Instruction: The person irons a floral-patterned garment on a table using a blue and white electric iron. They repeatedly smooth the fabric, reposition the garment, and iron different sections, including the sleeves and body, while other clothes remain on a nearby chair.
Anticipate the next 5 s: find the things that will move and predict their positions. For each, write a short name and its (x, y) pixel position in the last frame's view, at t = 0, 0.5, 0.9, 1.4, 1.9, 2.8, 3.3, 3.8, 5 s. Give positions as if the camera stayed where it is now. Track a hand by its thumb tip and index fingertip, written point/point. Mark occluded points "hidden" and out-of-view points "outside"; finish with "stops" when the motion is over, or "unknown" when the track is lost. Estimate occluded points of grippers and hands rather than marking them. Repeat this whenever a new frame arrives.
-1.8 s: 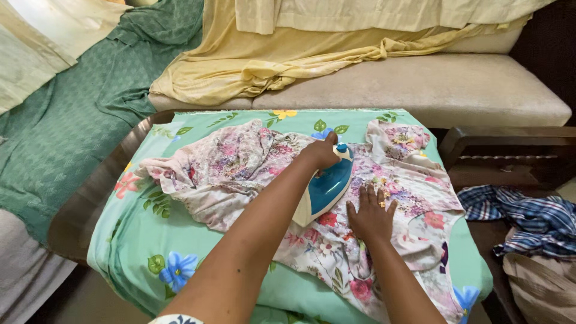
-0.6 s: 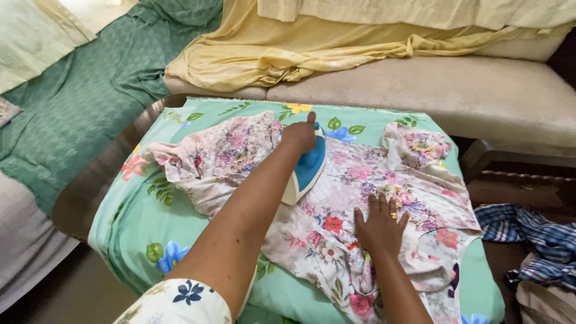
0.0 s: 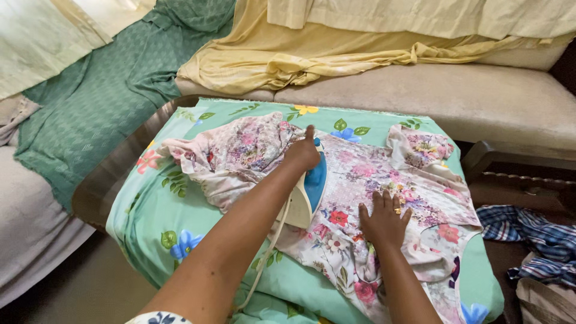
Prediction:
blue and white electric iron: (310, 183) (303, 167) (300, 165) (297, 174) (294, 158) (318, 165) (327, 199) (328, 194) (304, 164)
left hand: (316, 153)/(309, 127) (308, 136)/(313, 123) (304, 138)/(297, 114) (301, 145)/(287, 120) (304, 136)/(292, 108) (332, 142)/(323, 121) (345, 177)/(342, 157) (353, 166)/(332, 144) (316, 144)/(308, 116)
right hand: (362, 206)/(377, 192) (362, 206)/(377, 192) (363, 204)/(378, 190) (364, 206)/(378, 192) (365, 204)/(379, 190) (365, 205)/(379, 192) (367, 214)/(381, 193) (368, 215)/(382, 195) (372, 215)/(385, 198)

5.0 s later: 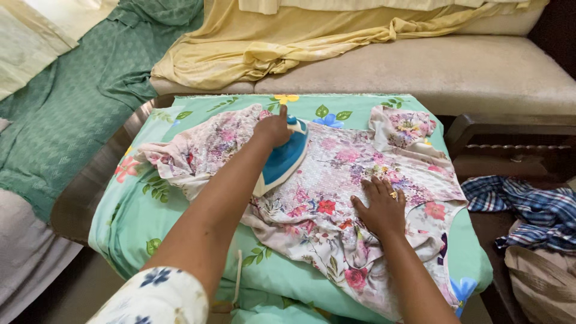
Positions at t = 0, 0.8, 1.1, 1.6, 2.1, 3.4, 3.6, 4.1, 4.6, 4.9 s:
blue and white electric iron: (284, 155) (295, 142) (302, 165) (321, 164) (329, 177) (321, 193) (331, 158) (333, 185) (361, 179) (404, 172)
left hand: (293, 133)/(283, 105) (303, 119)/(292, 96) (313, 145)/(309, 117) (333, 141)/(326, 115) (344, 157)/(342, 128) (341, 171)/(324, 133) (347, 139)/(332, 109) (353, 165)/(343, 143) (385, 165)/(376, 144) (425, 160)/(421, 135)
right hand: (354, 199)/(365, 181) (355, 197)/(366, 179) (355, 199)/(367, 180) (354, 198)/(365, 179) (356, 200)/(369, 181) (368, 215)/(379, 194) (369, 213)/(379, 193) (375, 213)/(389, 195) (392, 217)/(405, 201) (396, 215)/(407, 203)

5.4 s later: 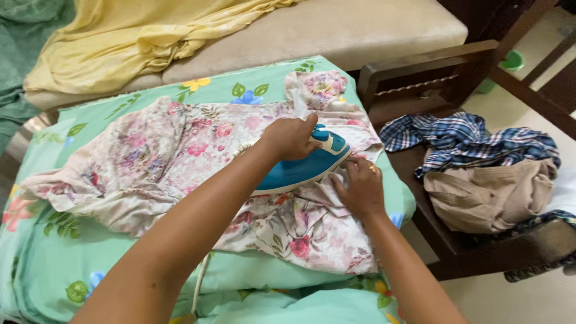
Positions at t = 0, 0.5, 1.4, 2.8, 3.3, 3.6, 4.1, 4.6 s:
blue and white electric iron: (301, 162) (336, 134) (258, 169) (199, 170) (182, 183) (85, 221) outside (32, 232)
left hand: (319, 146)/(309, 125) (351, 122)/(342, 101) (275, 150)/(261, 132) (205, 135)/(184, 128) (192, 166)/(174, 144) (89, 192)/(59, 180) (38, 209)/(18, 204) (94, 202)/(76, 185)
right hand: (331, 178)/(343, 166) (335, 173)/(345, 165) (330, 179)/(340, 165) (269, 195)/(282, 167) (271, 193)/(285, 166) (286, 191)/(298, 163) (297, 190)/(310, 164) (252, 269)/(252, 217)

